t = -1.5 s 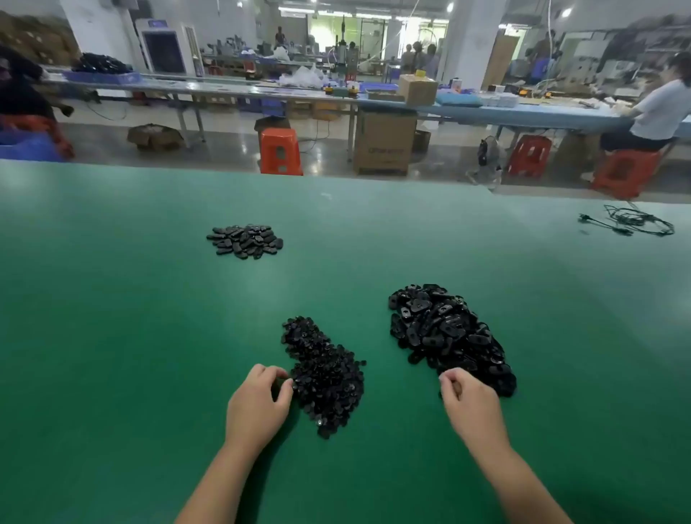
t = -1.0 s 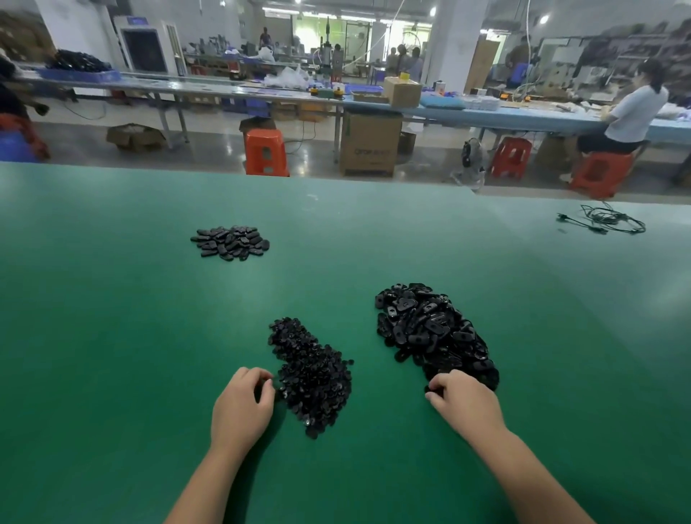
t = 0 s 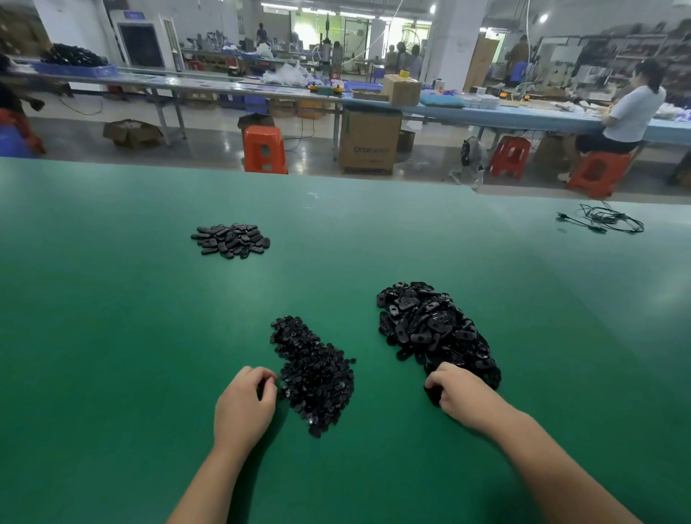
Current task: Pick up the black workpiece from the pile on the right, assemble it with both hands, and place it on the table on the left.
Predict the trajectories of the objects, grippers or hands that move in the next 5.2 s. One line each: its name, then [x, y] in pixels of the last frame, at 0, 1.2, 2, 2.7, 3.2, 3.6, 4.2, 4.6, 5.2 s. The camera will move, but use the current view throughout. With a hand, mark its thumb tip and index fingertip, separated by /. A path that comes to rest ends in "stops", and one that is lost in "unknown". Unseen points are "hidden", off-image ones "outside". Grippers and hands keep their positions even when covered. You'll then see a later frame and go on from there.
black oval plastic shell: [434, 394] [382, 374] [381, 374] [381, 373] [382, 374] [384, 374] [392, 375] stops
left hand: [268, 380]/[275, 383] [279, 381]/[280, 373] [272, 380]/[275, 380] [290, 367]/[292, 370] [350, 372]/[358, 364] [367, 373]/[369, 372] [385, 383]/[388, 381] [386, 381]/[391, 382] [381, 377]/[387, 380]
right hand: [448, 391]/[426, 387] [395, 371]/[385, 362] [391, 375]/[378, 367] [392, 374]/[379, 367] [393, 374]/[382, 372] [394, 375]/[387, 373] stops

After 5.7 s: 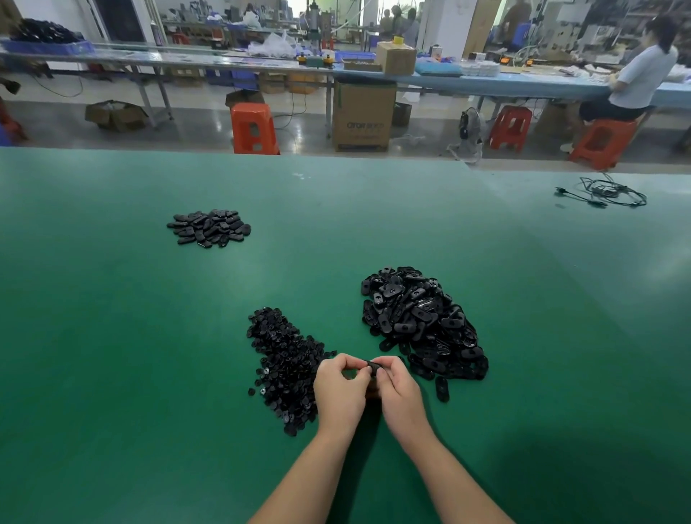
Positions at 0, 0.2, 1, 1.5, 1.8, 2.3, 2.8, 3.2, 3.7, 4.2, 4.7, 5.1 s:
black oval plastic shell: [374, 366] [372, 366] [376, 366] [376, 368] [375, 371] [372, 373] [373, 372] [374, 377] [205, 345] stops
left hand: [367, 367]/[367, 368] [367, 366]/[366, 367] [370, 371]/[374, 368] [370, 373]/[373, 369] [369, 378]/[373, 379] [368, 379]/[369, 382] [368, 377]/[371, 377] [373, 387]/[374, 367] [213, 349]/[194, 354] [241, 347]/[245, 334] [241, 352]/[245, 340] [243, 350]/[243, 357]
right hand: [380, 371]/[370, 368] [380, 371]/[370, 368] [379, 370]/[373, 371] [379, 372]/[373, 370] [378, 373]/[370, 373] [376, 376]/[367, 375] [375, 375]/[369, 374] [382, 366]/[375, 367] [370, 369]/[363, 376] stops

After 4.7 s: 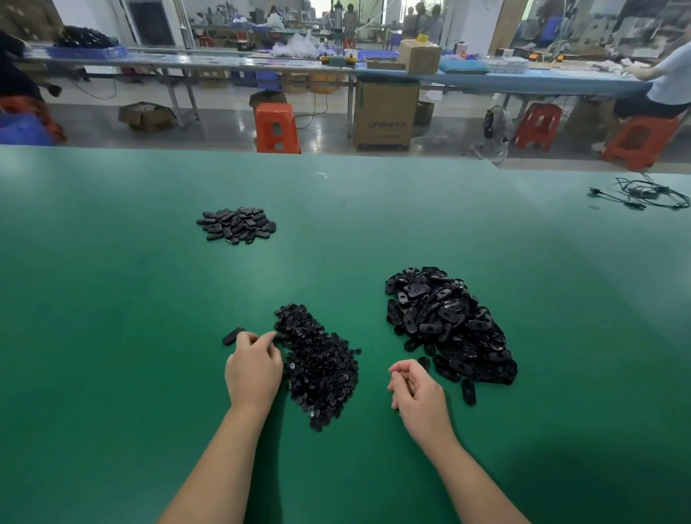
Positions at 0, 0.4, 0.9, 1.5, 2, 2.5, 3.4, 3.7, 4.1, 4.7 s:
black oval plastic shell: [423, 363] [423, 363] [414, 368] [402, 374] [389, 360] [391, 363] [401, 365] [399, 365] [388, 363] [388, 354]
small black button insert: hidden hidden hidden hidden hidden hidden [267, 342] [269, 341] [271, 341] [369, 343]
left hand: [268, 346]/[271, 335] [270, 344]/[269, 352] [272, 349]/[275, 342] [275, 351]/[281, 345] [275, 350]/[280, 345] [271, 351]/[273, 338] [265, 346]/[263, 334] [265, 346]/[268, 338] [268, 345]/[273, 340] [366, 346]/[368, 343]
right hand: [395, 377]/[388, 378] [394, 377]/[387, 380] [412, 358]/[413, 345] [396, 372]/[410, 354] [393, 365]/[386, 346] [406, 358]/[397, 354] [391, 365]/[387, 353] [392, 364]/[388, 358] [395, 365]/[389, 350] [398, 365]/[391, 355]

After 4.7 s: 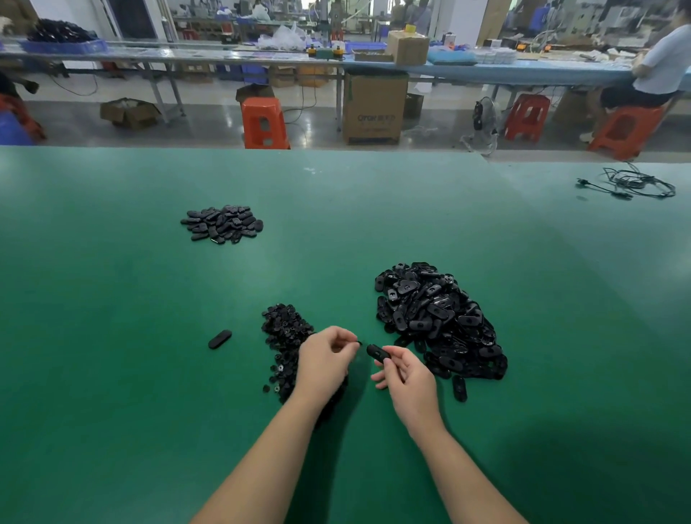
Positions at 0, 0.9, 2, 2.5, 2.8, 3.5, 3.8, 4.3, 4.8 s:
black oval plastic shell: [220, 339] [220, 339] [220, 339] [220, 339] [220, 339] [220, 339] [220, 339] [209, 337] [185, 338]
black oval plastic shell: [378, 353] [382, 358] [387, 357] [388, 358] [386, 355] [289, 329] [226, 348] [220, 340] [198, 337]
left hand: [355, 345]/[357, 343] [368, 354]/[375, 359] [377, 356]/[376, 360] [378, 359]/[375, 363] [380, 355]/[380, 358] [290, 337]/[284, 325] [223, 357]/[212, 349] [220, 360]/[218, 345] [239, 342]/[236, 335]

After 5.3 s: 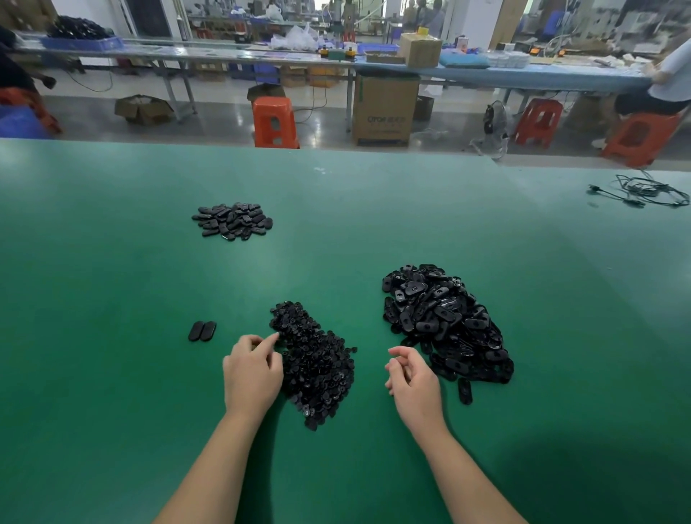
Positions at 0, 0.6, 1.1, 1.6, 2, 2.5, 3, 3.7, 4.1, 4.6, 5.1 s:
black oval plastic shell: hidden hidden [452, 360] [425, 339] [385, 349] [384, 360] [382, 361] [387, 356] [390, 355] stops
left hand: [270, 352]/[273, 335] [263, 351]/[264, 346] [267, 351]/[270, 351] [271, 349]/[273, 351] [273, 353]/[275, 354] [273, 351]/[273, 353] [276, 348]/[280, 346] [374, 351]/[378, 352] [375, 354]/[380, 354] [378, 351]/[380, 351] [389, 358]/[383, 355]
right hand: [393, 362]/[388, 356] [425, 353]/[422, 348] [451, 362]/[450, 353] [420, 342]/[418, 339] [397, 354]/[388, 343] [394, 363]/[384, 355] stops

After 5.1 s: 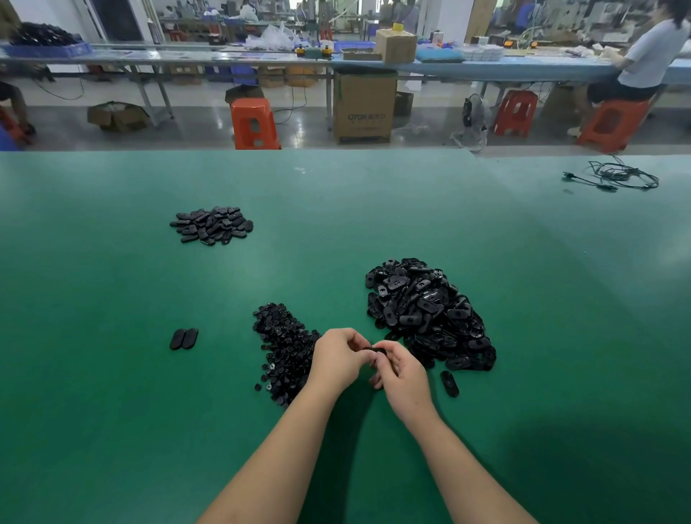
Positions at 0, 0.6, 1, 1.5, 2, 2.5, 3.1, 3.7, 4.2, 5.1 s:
black oval plastic shell: [177, 339] [177, 339] [177, 339] [177, 339] [177, 339] [177, 339] [177, 339] [177, 339] [176, 332] [174, 324]
black oval plastic shell: [190, 338] [190, 338] [190, 338] [190, 338] [190, 338] [190, 338] [190, 338] [190, 338] [187, 333] [186, 322]
black oval plastic shell: [377, 352] [374, 353] [374, 354] [373, 354] [378, 352] [376, 353] [259, 329] [218, 343] [201, 333] [199, 322]
left hand: [373, 353]/[367, 351] [365, 356]/[370, 353] [366, 355]/[367, 358] [366, 358]/[366, 360] [369, 353]/[370, 355] [367, 354]/[368, 350] [258, 333]/[251, 333] [217, 363]/[212, 354] [202, 356]/[191, 340] [248, 337]/[252, 339]

